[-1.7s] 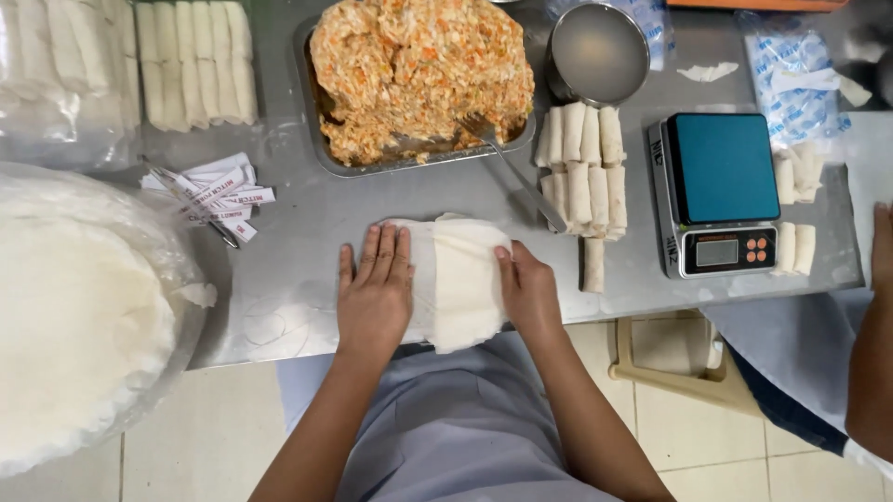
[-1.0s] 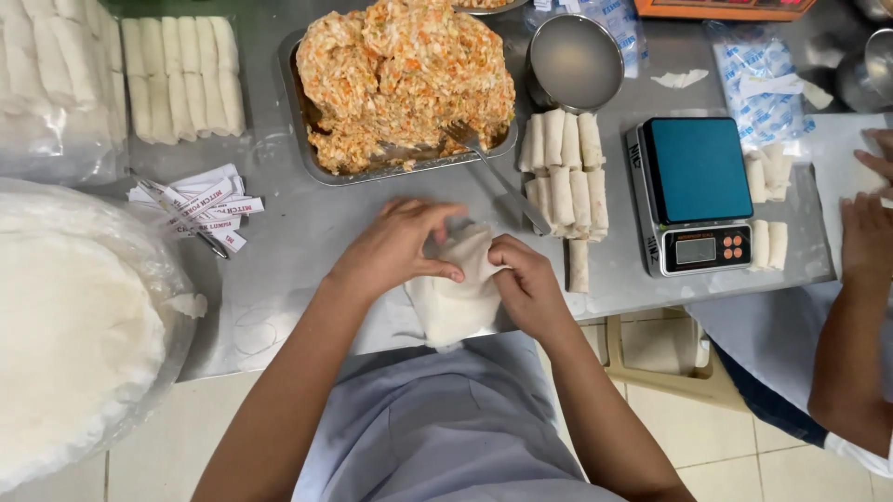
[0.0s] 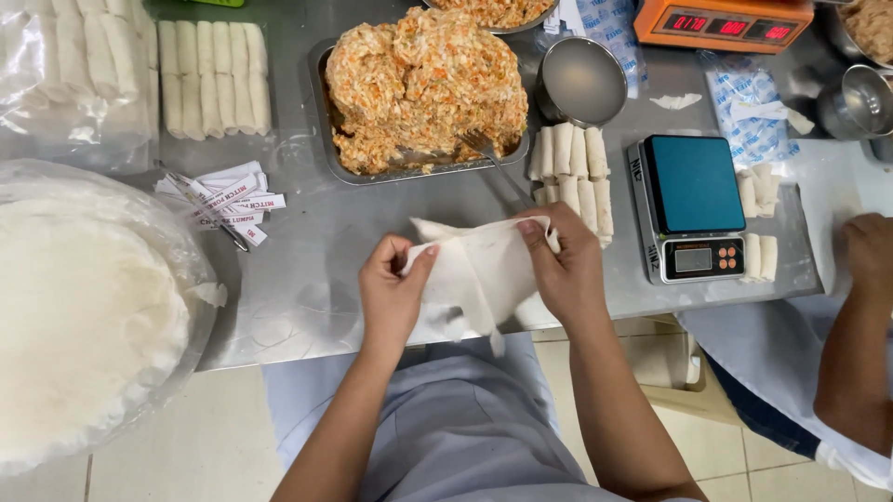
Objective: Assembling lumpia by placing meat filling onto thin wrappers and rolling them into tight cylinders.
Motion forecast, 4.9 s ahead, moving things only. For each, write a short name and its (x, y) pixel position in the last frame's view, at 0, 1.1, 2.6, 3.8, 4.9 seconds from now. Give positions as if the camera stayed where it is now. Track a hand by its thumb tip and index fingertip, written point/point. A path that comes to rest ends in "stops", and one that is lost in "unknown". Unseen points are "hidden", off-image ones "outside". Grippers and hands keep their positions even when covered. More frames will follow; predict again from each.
thin lumpia wrapper for a roll: (477, 272) (473, 280) (521, 269) (429, 267) (397, 259)
thin white lumpia wrapper: (460, 269) (463, 277) (327, 244) hidden hidden
metal fork: (505, 170) (505, 170) (505, 170) (505, 170) (516, 144)
left hand: (434, 248)/(416, 260) (454, 231)/(444, 244) (300, 228)/(303, 231) (346, 260)/(365, 248) (329, 265)/(323, 230)
right hand: (527, 216)/(512, 214) (488, 225)/(479, 223) (547, 237)/(543, 233) (482, 325)/(461, 306) (562, 183)/(545, 166)

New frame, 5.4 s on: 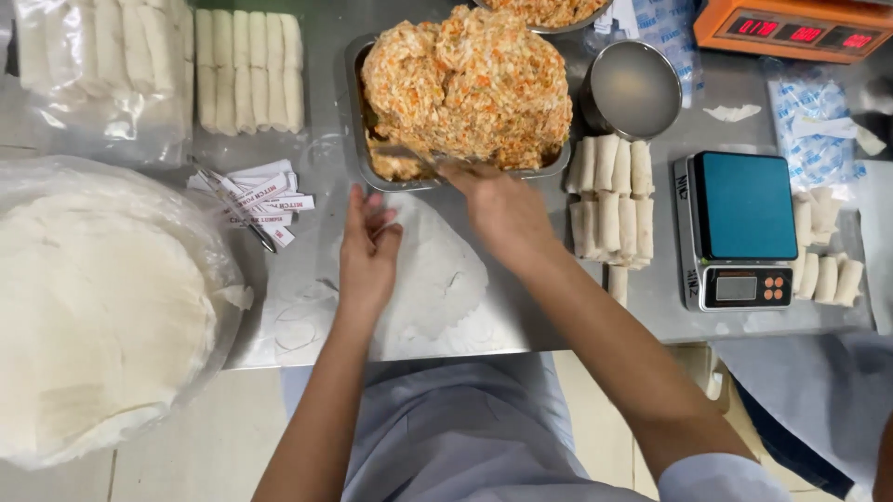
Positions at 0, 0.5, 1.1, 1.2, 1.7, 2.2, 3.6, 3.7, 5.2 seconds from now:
thin lumpia wrapper for a roll: (426, 272) (426, 272) (402, 268) (404, 266) (406, 271) (407, 269) (402, 268) (403, 270) (394, 265)
metal fork: (430, 160) (441, 171) (452, 281) (450, 293) (487, 203) (550, 156) (561, 182) stops
portion of meat filling: (395, 165) (398, 174) (398, 286) (399, 287) (402, 291) (402, 291) hidden hidden hidden
left hand: (397, 234)/(357, 193) (374, 229)/(351, 186) (416, 341)/(410, 323) (414, 329)/(410, 325) (411, 331)/(408, 332) (411, 329)/(408, 327) (403, 316)/(392, 293) (404, 319)/(392, 298) (393, 305)/(397, 253)
right hand: (477, 190)/(447, 178) (488, 180)/(461, 178) (502, 295)/(477, 281) (497, 299)/(476, 290) (544, 243)/(516, 215) (610, 168)/(571, 159) (415, 317)/(399, 301) (418, 318)/(399, 302) (421, 306)/(408, 288)

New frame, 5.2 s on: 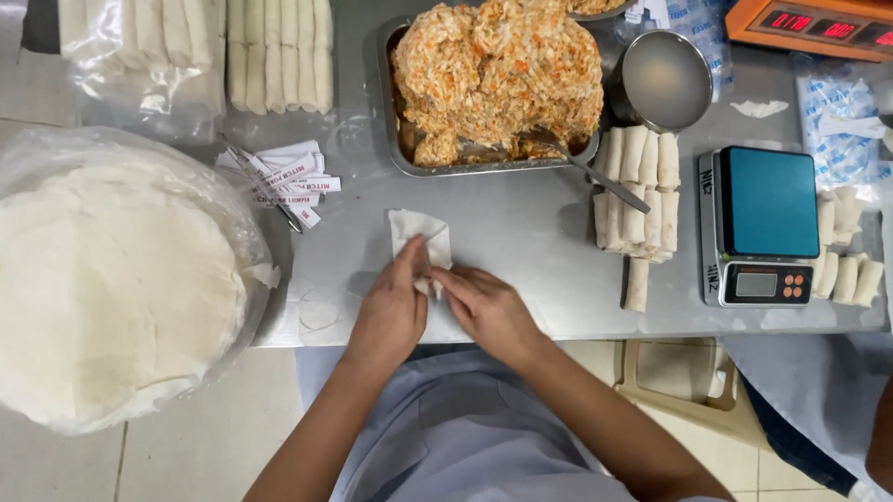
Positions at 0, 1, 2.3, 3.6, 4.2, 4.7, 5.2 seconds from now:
thin lumpia wrapper for a roll: (421, 248) (433, 284) (428, 268) (614, 284) (626, 288) stops
left hand: (416, 289)/(424, 236) (442, 330)/(454, 317) (422, 290)/(426, 273) (482, 307)/(482, 304) (383, 342)/(386, 325) (157, 323)/(107, 316) (192, 286)/(222, 251)
right hand: (445, 290)/(433, 271) (508, 304)/(500, 205) (439, 298)/(437, 286) (605, 300)/(622, 278) (621, 299)/(645, 286) (534, 343)/(532, 344) (479, 339)/(436, 335)

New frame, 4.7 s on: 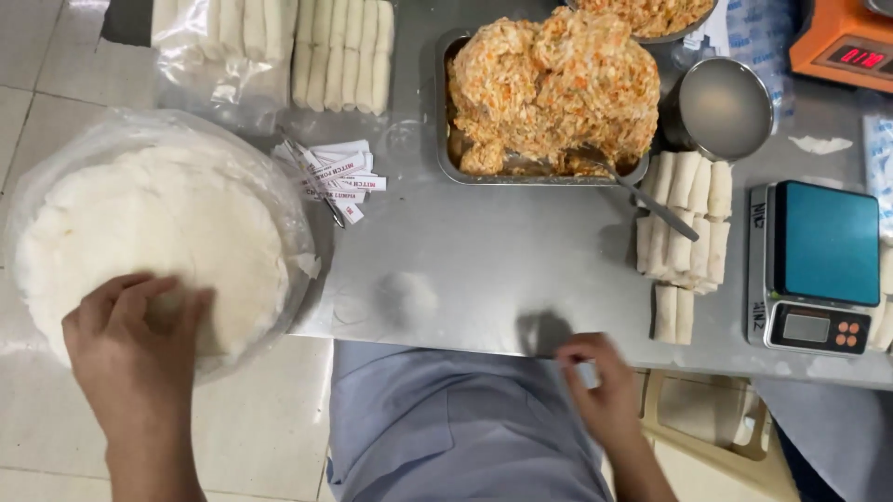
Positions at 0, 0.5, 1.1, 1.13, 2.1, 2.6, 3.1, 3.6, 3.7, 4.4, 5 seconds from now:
round white lumpia wrapper: hidden (296, 307) (484, 254) (484, 255) (520, 263) (540, 268) (515, 277) (501, 273) (501, 272) (502, 279) (507, 285)
left hand: (202, 297)/(159, 285) (244, 263)/(275, 233) (477, 346)/(478, 324) (493, 353)/(491, 323) (552, 321)/(563, 318) (572, 319)/(582, 317) (512, 250)/(517, 234) (485, 353)/(500, 348) (487, 366)/(499, 350) (514, 360)/(511, 366) (523, 337)/(535, 330)
right hand: (565, 358)/(563, 359) (511, 347)/(466, 339) (556, 321)/(541, 297) (552, 321)/(541, 296) (579, 333)/(589, 300) (573, 335)/(629, 287) (575, 315)/(557, 294) (510, 368)/(512, 339) (514, 364)/(519, 336) (524, 366)/(534, 329) (557, 342)/(548, 344)

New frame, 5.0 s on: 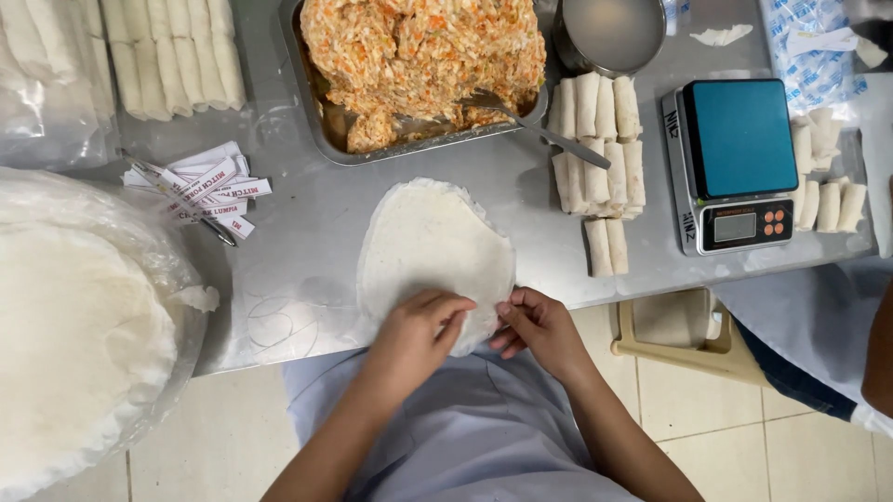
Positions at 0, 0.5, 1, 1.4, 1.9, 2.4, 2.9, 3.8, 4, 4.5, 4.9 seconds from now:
round white lumpia wrapper: (435, 262) (440, 266) (467, 255) (475, 255) (486, 262) (484, 262) (480, 261) (488, 256) (477, 260) stops
left hand: (458, 314)/(470, 304) (411, 290)/(427, 286) (449, 338)/(455, 317) (481, 313)/(488, 315) (510, 321)/(514, 317) (513, 325)/(508, 320) (494, 308)/(503, 298) (494, 278)/(505, 274) (525, 293)/(530, 274) (522, 274)/(524, 266) (519, 265)/(522, 251)
right hand: (501, 306)/(494, 310) (485, 330)/(485, 324) (568, 265)/(518, 263) (524, 318)/(531, 297) (514, 324)/(535, 297) (518, 321)/(548, 314) (530, 310)/(539, 301) (560, 290)/(541, 267) (540, 285)/(538, 255) (543, 273)/(538, 261) (547, 268)/(540, 240)

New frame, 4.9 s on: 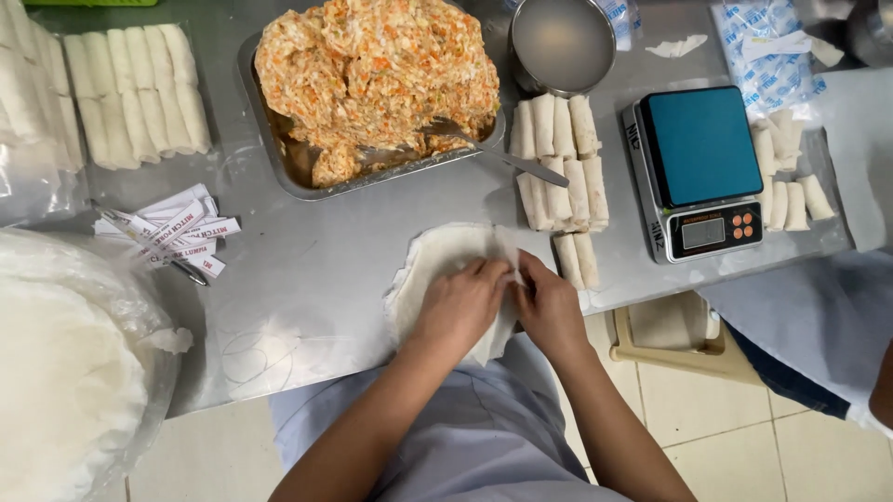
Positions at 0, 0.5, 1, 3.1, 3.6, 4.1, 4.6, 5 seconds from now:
round white lumpia wrapper: (449, 279) (454, 280) (451, 279) (431, 277) (406, 294) (353, 275) stops
metal fork: (502, 156) (502, 156) (502, 156) (502, 156) (502, 156) (470, 129) (383, 162) (403, 181)
portion of meat filling: hidden hidden hidden hidden hidden (335, 167) (338, 180) (352, 189)
left hand: (494, 283)/(497, 269) (515, 269)/(512, 262) (519, 253)/(493, 245) outside (387, 324)/(387, 310) (274, 217)/(276, 209) (303, 204)/(282, 170) (286, 224)/(255, 193)
right hand: (522, 283)/(514, 256) (518, 273)/(514, 268) (519, 255)/(510, 261) (493, 205)/(494, 166) (557, 248)/(536, 245) (521, 175)/(489, 152) (431, 162)/(393, 152) (459, 196)/(414, 183)

